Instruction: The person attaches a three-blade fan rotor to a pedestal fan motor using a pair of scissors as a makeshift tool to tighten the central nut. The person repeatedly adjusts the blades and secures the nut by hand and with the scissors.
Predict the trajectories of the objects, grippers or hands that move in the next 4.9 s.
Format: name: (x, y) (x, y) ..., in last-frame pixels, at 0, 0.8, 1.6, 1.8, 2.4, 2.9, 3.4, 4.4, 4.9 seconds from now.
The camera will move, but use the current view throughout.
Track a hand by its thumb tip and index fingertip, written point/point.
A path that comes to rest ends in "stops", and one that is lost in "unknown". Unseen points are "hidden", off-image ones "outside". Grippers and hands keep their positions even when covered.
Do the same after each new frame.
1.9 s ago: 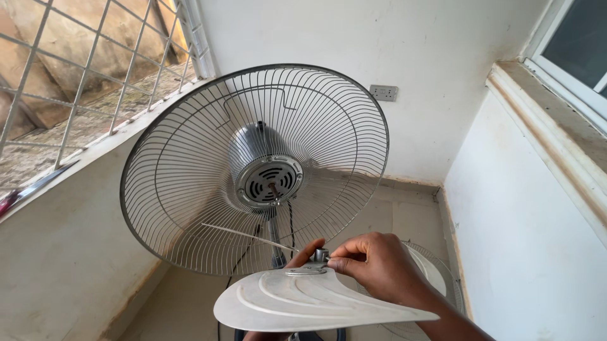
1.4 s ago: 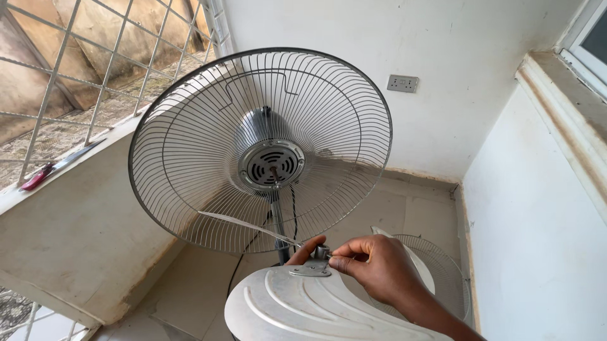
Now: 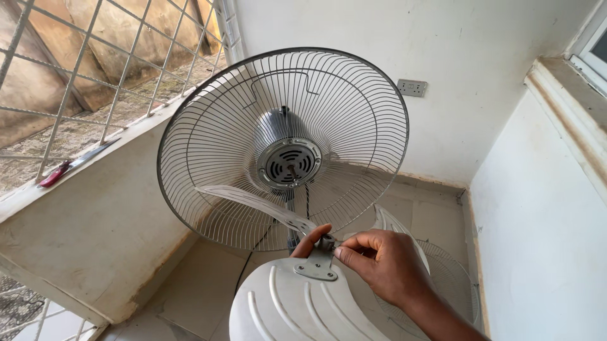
three-blade fan rotor: (321, 265) (320, 258) (320, 257) (320, 257) (319, 257) (320, 258) (318, 257) (320, 255) (319, 247)
small metal set screw: (337, 246) (333, 239) (335, 242) (335, 239) (333, 239) (334, 241) (331, 244) (332, 239) (333, 228)
left hand: (328, 263)/(326, 230) (326, 255)/(326, 226) (328, 252)/(327, 223) (328, 252)/(327, 223) (330, 249)/(328, 223) (331, 253)/(328, 222) (331, 254)/(327, 223) (327, 249)/(326, 222) (324, 240)/(327, 217)
right hand: (339, 252)/(344, 250) (333, 247)/(337, 244) (337, 247)/(341, 246) (338, 243)/(339, 244) (337, 247)/(339, 244) (337, 245)/(340, 231) (333, 252)/(328, 234) (334, 245)/(337, 242) (334, 233)/(339, 228)

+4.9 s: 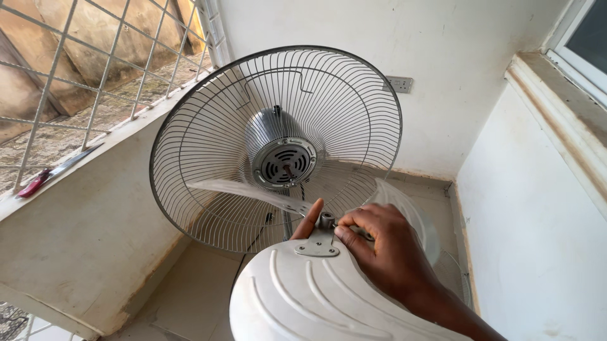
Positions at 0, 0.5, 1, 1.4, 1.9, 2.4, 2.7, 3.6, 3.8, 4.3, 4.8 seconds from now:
three-blade fan rotor: (321, 246) (323, 253) (337, 247) (314, 265) (307, 264) (312, 253) (313, 255) (317, 257) (318, 257) stops
small metal set screw: (336, 226) hidden hidden hidden (326, 249) (329, 237) (329, 235) (329, 235) (330, 235) (333, 240) (335, 239)
left hand: (324, 239)/(325, 216) (330, 249)/(323, 223) (287, 240)/(295, 237) (306, 233)/(319, 234) (314, 224)/(324, 233) (316, 211)/(328, 223) (301, 202)/(330, 222) (309, 206)/(331, 225) (311, 206)/(332, 224) (316, 210)/(338, 228) (314, 208)/(337, 227)
right hand: (337, 231)/(341, 227) (336, 265)/(330, 236) (347, 244)/(347, 228) (331, 265)/(325, 251) (334, 252)/(330, 245) (337, 242)/(330, 231) (338, 240)/(336, 227) (335, 242)/(337, 241) (337, 242)/(335, 231) (342, 244)/(333, 235) (341, 245)/(344, 242)

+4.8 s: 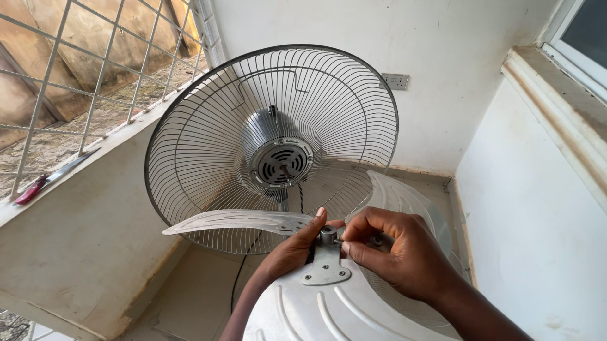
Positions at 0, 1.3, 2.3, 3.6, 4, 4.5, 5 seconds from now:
right hand: (346, 247)/(349, 244) (344, 242)/(348, 236) (348, 248)/(348, 239) (349, 244)/(348, 241) (347, 246)/(349, 238) (349, 242)/(365, 215) (347, 242)/(365, 215)

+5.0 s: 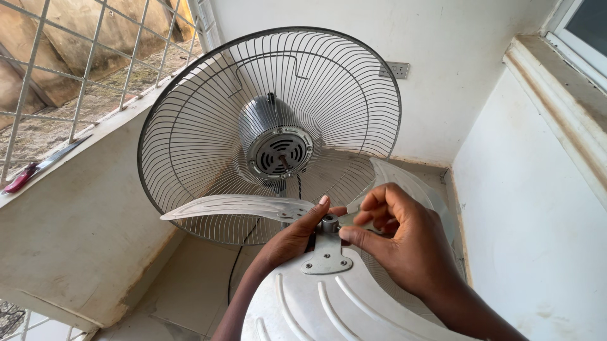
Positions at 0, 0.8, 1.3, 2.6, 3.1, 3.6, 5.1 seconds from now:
right hand: (345, 232)/(363, 204) (349, 232)/(370, 219) (350, 234)/(362, 206) (348, 234)/(352, 224) (350, 236)/(361, 226) (353, 234)/(362, 220) (352, 233)/(363, 231)

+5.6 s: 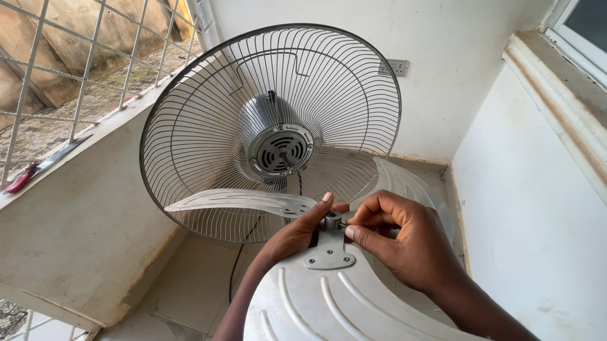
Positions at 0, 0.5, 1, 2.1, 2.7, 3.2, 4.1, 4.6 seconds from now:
right hand: (350, 231)/(356, 224) (349, 232)/(356, 218) (347, 233)/(359, 230) (355, 230)/(372, 218) (356, 229)/(378, 225) (352, 229)/(368, 234) (350, 229)/(366, 231) (351, 228)/(352, 221)

